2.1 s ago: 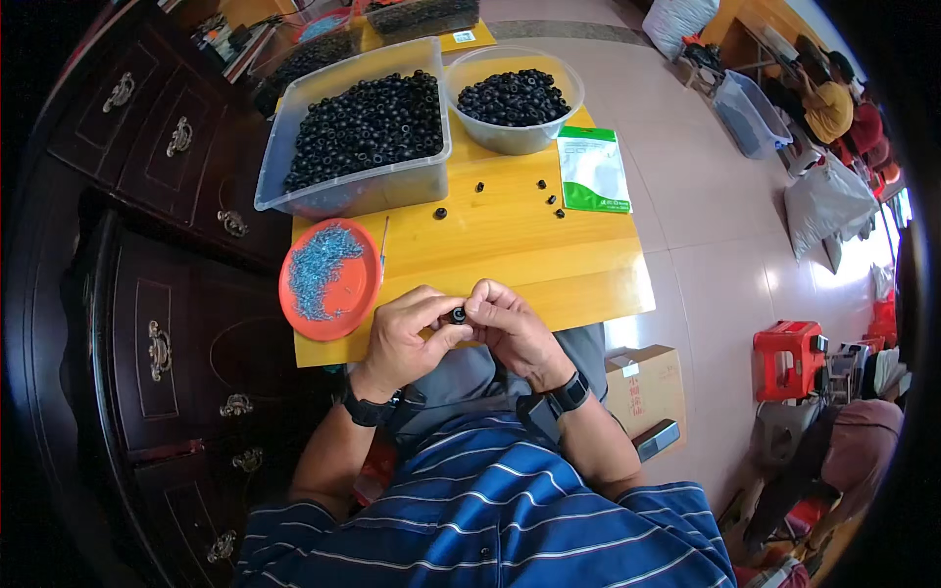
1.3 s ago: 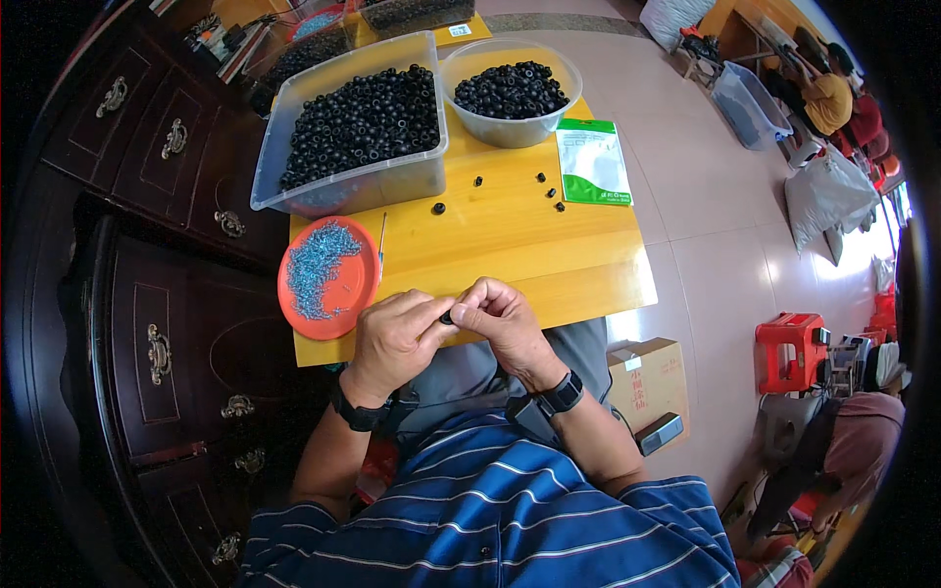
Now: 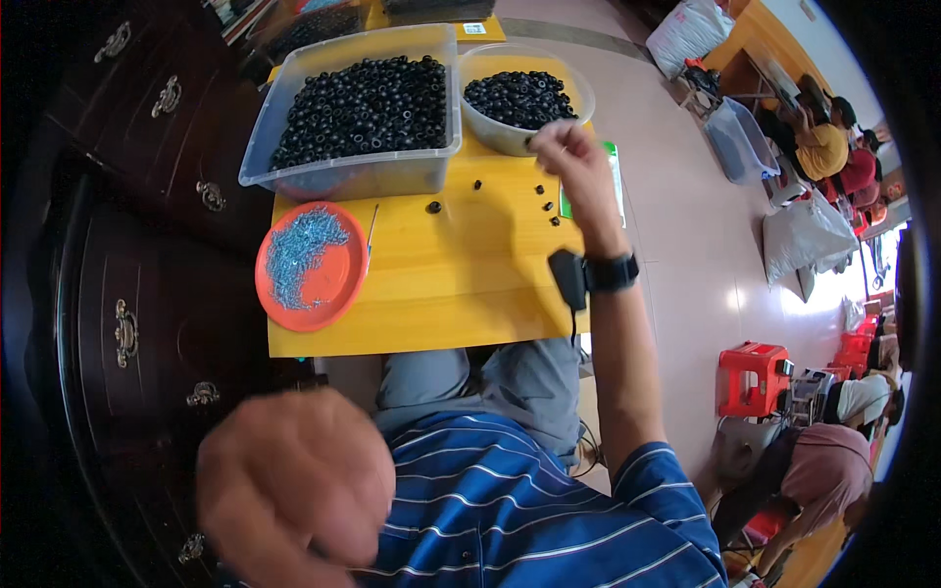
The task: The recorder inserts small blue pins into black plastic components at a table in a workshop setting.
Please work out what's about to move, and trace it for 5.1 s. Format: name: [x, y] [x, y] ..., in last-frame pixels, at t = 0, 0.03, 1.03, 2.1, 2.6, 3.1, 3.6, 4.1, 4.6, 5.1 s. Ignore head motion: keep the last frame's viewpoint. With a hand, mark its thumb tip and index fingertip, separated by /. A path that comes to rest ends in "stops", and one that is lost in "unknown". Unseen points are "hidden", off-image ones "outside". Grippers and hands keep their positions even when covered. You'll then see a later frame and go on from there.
black plastic ring component: [434, 207] [434, 207] [438, 205] hidden hidden hidden [361, 223] stops
orange plate of blue pins: [312, 266] [312, 266] [312, 266] [312, 266] [317, 269] [348, 274] [352, 293] stops
left hand: [339, 528]/[345, 527] outside [320, 285]/[320, 272] [367, 400]/[366, 399] [367, 404]/[369, 397] unknown
right hand: [537, 150]/[534, 145] [545, 130]/[543, 124] [442, 210]/[449, 202] [406, 243]/[406, 230] [361, 238]/[377, 221] [400, 249]/[409, 236] [415, 272]/[420, 260] [362, 219]/[357, 200] [311, 243]/[326, 217] [345, 236]/[364, 227]

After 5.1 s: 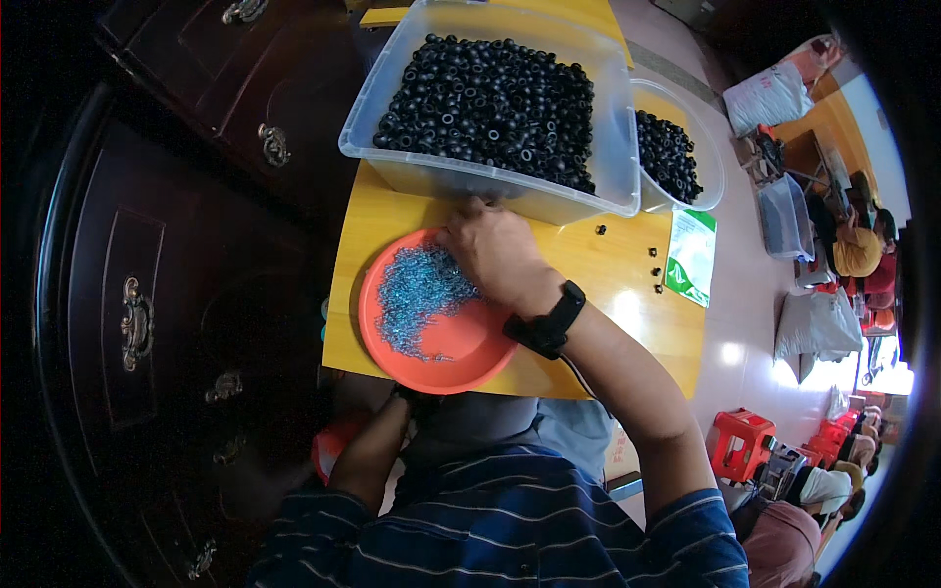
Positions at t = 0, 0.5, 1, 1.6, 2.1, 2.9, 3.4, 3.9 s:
black plastic ring component: [438, 215] [438, 215] [438, 215] [438, 215] [438, 215] [483, 220] [557, 234] [563, 273]
orange plate of blue pins: [438, 312] [438, 312] [438, 312] [440, 311] [421, 304] [403, 308] stops
right hand: [441, 240]/[462, 233] [485, 246]/[491, 240] [536, 256]/[526, 237] [525, 305]/[529, 299] [500, 300]/[507, 290] [469, 236]/[463, 223] [548, 259]/[555, 242] [589, 310]/[599, 301]

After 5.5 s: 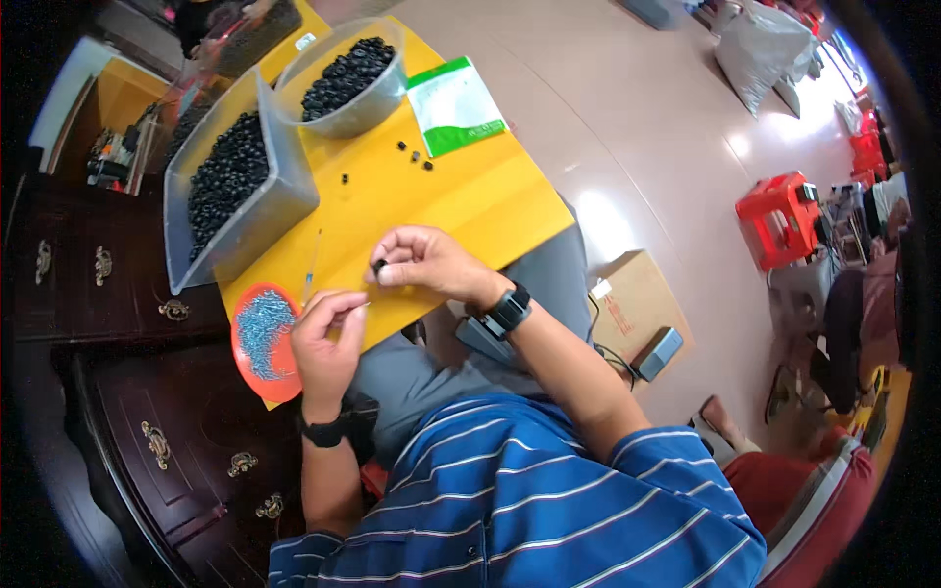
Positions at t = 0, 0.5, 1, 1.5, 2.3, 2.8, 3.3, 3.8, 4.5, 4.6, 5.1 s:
black plastic ring component: [379, 266] [395, 246] [393, 250] [393, 264] [416, 245] [413, 245] [399, 250] [373, 269] [370, 275] stops
small black plastic insert: [428, 166] [428, 166] [428, 166] [428, 166] [428, 166] [395, 208] [359, 257] [342, 282] [350, 285] [352, 286] hidden
small blue pin: [366, 303] [385, 258] [377, 248] hidden hidden hidden hidden hidden hidden hidden hidden
left hand: [356, 310]/[355, 300] [378, 267]/[374, 259] [368, 252]/[367, 246] [378, 265]/[380, 253] [415, 184]/[417, 164] [425, 186]/[423, 182] [366, 263]/[364, 253] [348, 284]/[344, 276] [359, 288]/[353, 278] [360, 289]/[355, 280] [365, 294]/[360, 288]
right hand: [382, 271]/[374, 259] [406, 243]/[392, 238] [401, 246]/[387, 240] [394, 261]/[381, 259] [428, 235]/[408, 241] [427, 239]/[411, 236] [408, 234]/[400, 236] [382, 265]/[370, 258] [384, 268]/[373, 263] stops

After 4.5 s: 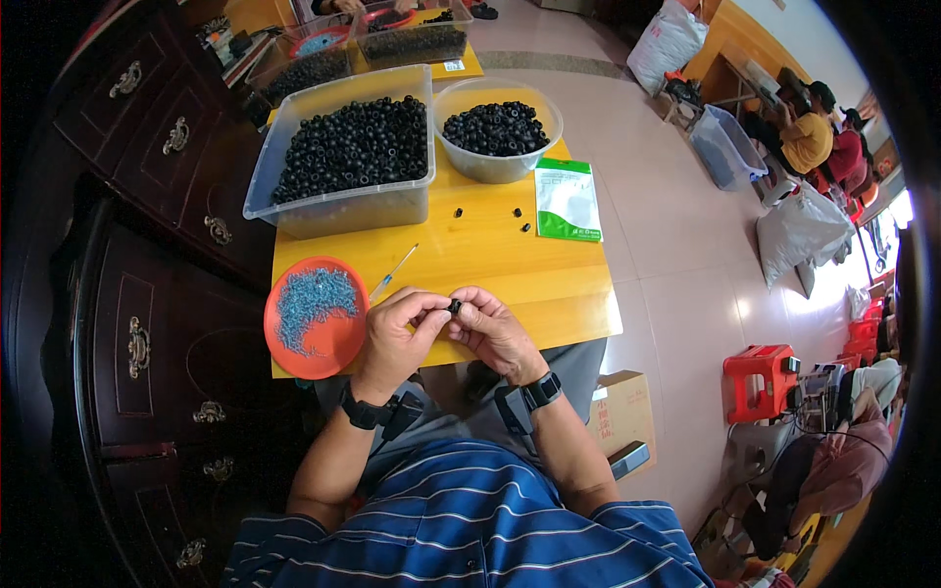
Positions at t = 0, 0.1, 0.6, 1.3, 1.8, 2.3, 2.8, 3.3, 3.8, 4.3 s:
black plastic ring component: [454, 306] [455, 307] [455, 312] [450, 330] [458, 337] [464, 333] [462, 322] [462, 320] [455, 334] [452, 328]
left hand: [442, 312]/[442, 302] [442, 314]/[444, 303] [445, 319]/[446, 312] [448, 345]/[453, 322] [463, 351]/[459, 331] [468, 345]/[470, 325] [461, 332]/[460, 320] [458, 334]/[453, 328] [455, 351]/[465, 321] [453, 342]/[458, 320]
right hand: [465, 306]/[455, 297] [466, 307]/[455, 298] [465, 308]/[457, 302] [461, 322]/[448, 322] [468, 330]/[450, 334] [477, 327]/[455, 327] [474, 319]/[459, 313] [472, 320]/[459, 311] [468, 332]/[457, 326] [461, 327]/[447, 317]

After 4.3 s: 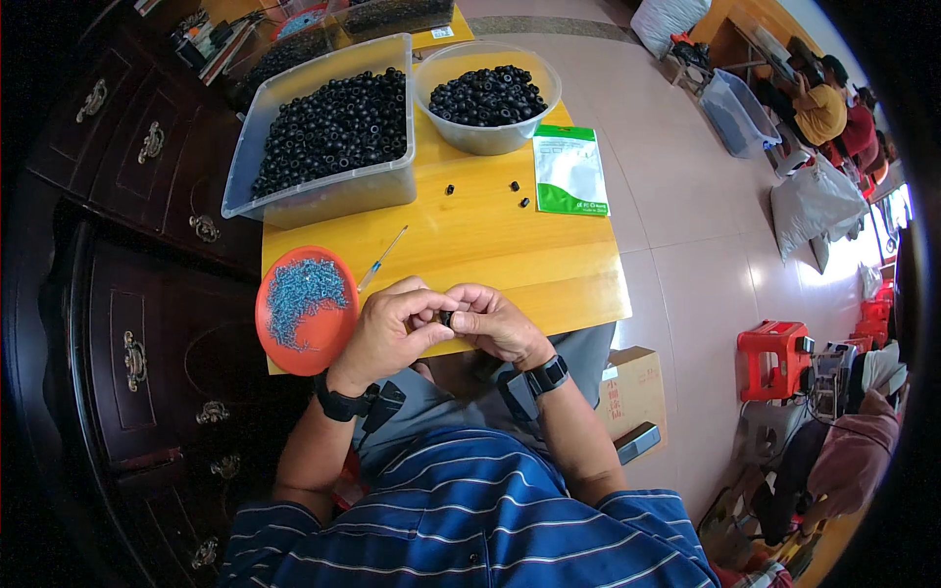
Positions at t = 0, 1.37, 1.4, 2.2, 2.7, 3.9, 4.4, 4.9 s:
left hand: [447, 332]/[451, 309] [453, 324]/[451, 307] [454, 323]/[451, 305] [459, 331]/[458, 308] [455, 333]/[457, 310] [442, 330]/[442, 320] [420, 318]/[422, 312] [418, 311]/[420, 301]
right hand: [455, 316]/[440, 306] [461, 303]/[459, 300] [462, 302]/[459, 300] [460, 311]/[471, 308] [460, 319]/[471, 311] [501, 128]/[506, 127] [475, 244]/[475, 234] [524, 321]/[524, 316]

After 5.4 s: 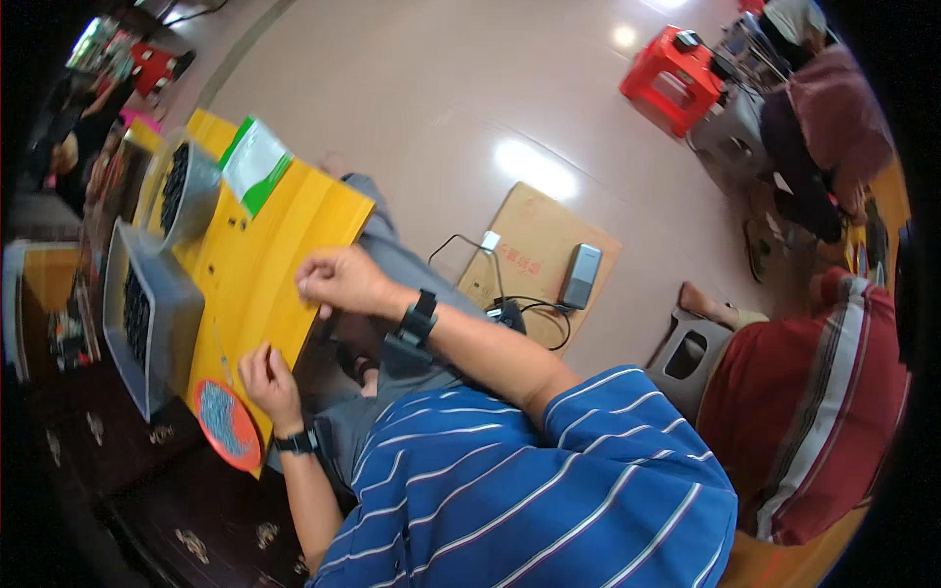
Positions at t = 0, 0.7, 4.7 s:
left hand: [272, 352]/[267, 345] [274, 329]/[268, 325] [280, 350]/[276, 347]
right hand: [301, 285]/[299, 286] [301, 248]/[305, 250] unknown

